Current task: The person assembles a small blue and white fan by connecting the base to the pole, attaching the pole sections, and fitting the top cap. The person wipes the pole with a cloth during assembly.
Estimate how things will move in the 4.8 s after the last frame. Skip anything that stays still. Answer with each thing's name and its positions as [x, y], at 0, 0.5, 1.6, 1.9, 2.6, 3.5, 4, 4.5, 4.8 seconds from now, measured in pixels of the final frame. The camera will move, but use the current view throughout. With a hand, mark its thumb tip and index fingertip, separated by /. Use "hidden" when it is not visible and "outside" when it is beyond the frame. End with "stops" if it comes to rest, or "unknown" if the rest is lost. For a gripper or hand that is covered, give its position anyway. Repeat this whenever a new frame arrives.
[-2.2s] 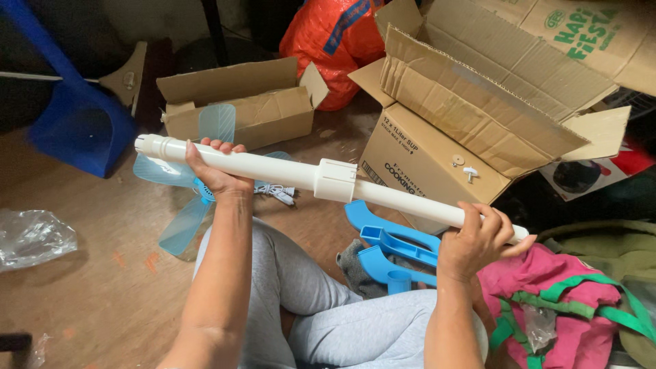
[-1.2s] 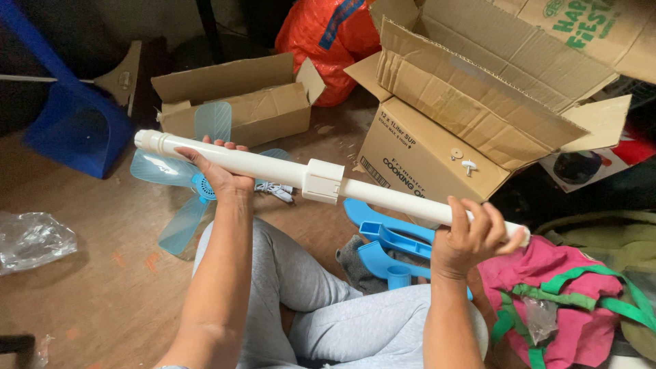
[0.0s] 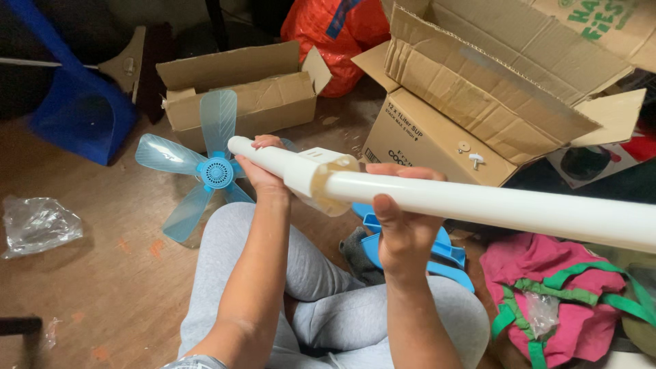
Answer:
white outer pole with switch housing: [287, 167] [289, 165] [311, 168] [314, 173] [368, 187] [355, 182] [352, 195] stops
white inner pole with forked end: [492, 208] [462, 192] hidden hidden hidden hidden hidden hidden hidden
blue ribbed cap: [401, 269] [401, 269] [401, 269] [401, 269] [401, 269] [401, 269] [364, 237] [325, 204] [318, 224]
curved blue base leg: [430, 269] [430, 269] [430, 269] [430, 269] [430, 269] [430, 269] [378, 241] [406, 260] [406, 260]
left hand: [232, 150]/[254, 141] [226, 158]/[253, 148] [239, 146]/[272, 133] [241, 151]/[276, 139] [288, 138]/[290, 127] [287, 166]/[286, 169] [296, 172]/[293, 176] [294, 176]/[293, 178] [293, 180]/[287, 176]
right hand: [379, 202]/[401, 177] [380, 187]/[398, 141] [428, 207]/[413, 180] [416, 210]/[406, 182] [461, 207]/[457, 205] [412, 242]/[417, 236] [374, 232]/[382, 220] [326, 213]/[341, 203] [342, 225]/[351, 216]

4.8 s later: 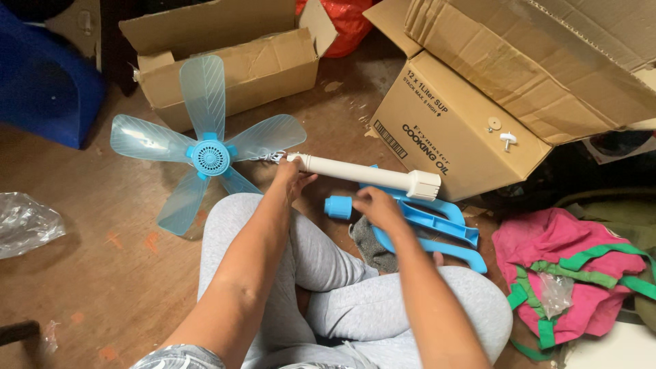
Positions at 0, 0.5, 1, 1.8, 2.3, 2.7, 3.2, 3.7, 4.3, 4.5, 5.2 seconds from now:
white outer pole with switch housing: [364, 174] [363, 175] [367, 168] [365, 224] [369, 222] [364, 219] [333, 136] [388, 181] [455, 217] [445, 215] [406, 210]
blue ribbed cap: [338, 207] [338, 207] [334, 234] [465, 186] [427, 200] [404, 176] [258, 103] [292, 152] [355, 171] [362, 172] [359, 201]
blue hollow base crossbar: [433, 221] [431, 227] [521, 276] stops
left hand: [298, 156]/[291, 150] [299, 157]/[293, 155] [315, 146]/[309, 141] [411, 187]/[410, 127] [393, 204]/[384, 144] [380, 202]/[378, 159] [290, 109]/[285, 85] [271, 144]/[299, 138] [357, 168]/[353, 172] [357, 170]/[353, 180] [273, 140]/[264, 131]
right hand: [356, 207]/[364, 196] [377, 234]/[383, 213] [337, 245]/[329, 217] [426, 180]/[471, 115] [388, 196]/[416, 147] [394, 207]/[435, 147] [448, 194]/[420, 184] [504, 206]/[484, 191] [564, 236]/[562, 210] [546, 227]/[544, 207] [495, 217]/[510, 191]

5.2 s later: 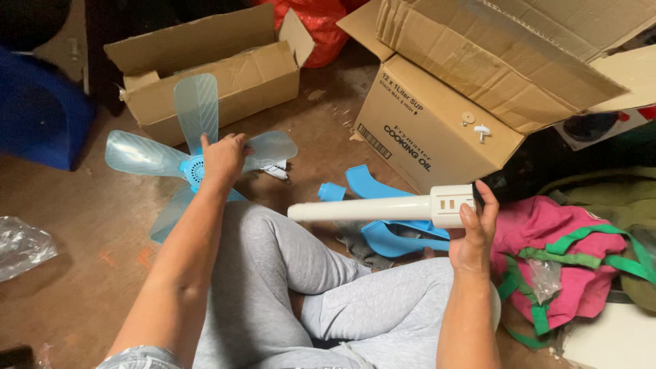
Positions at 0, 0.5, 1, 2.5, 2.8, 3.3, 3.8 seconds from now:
white outer pole with switch housing: [384, 209] [401, 215] [412, 214] [348, 201] [330, 190] [317, 184] [316, 182]
white inner pole with forked end: hidden hidden hidden hidden hidden [450, 208] [511, 228]
blue five-blade fan head with cord: [199, 170] [287, 155] [315, 157] [310, 159] stops
left hand: [253, 150]/[245, 142] [335, 163]/[336, 152] [364, 167]/[363, 143] [307, 191]/[303, 176] [286, 181]/[288, 165] [272, 180]/[277, 165] [275, 178]/[277, 163]
right hand: [467, 208]/[482, 182] [483, 219]/[490, 193] [495, 222]/[505, 195] [414, 235]/[423, 221] [402, 219]/[406, 210] [495, 228]/[493, 215] [624, 275]/[608, 251]

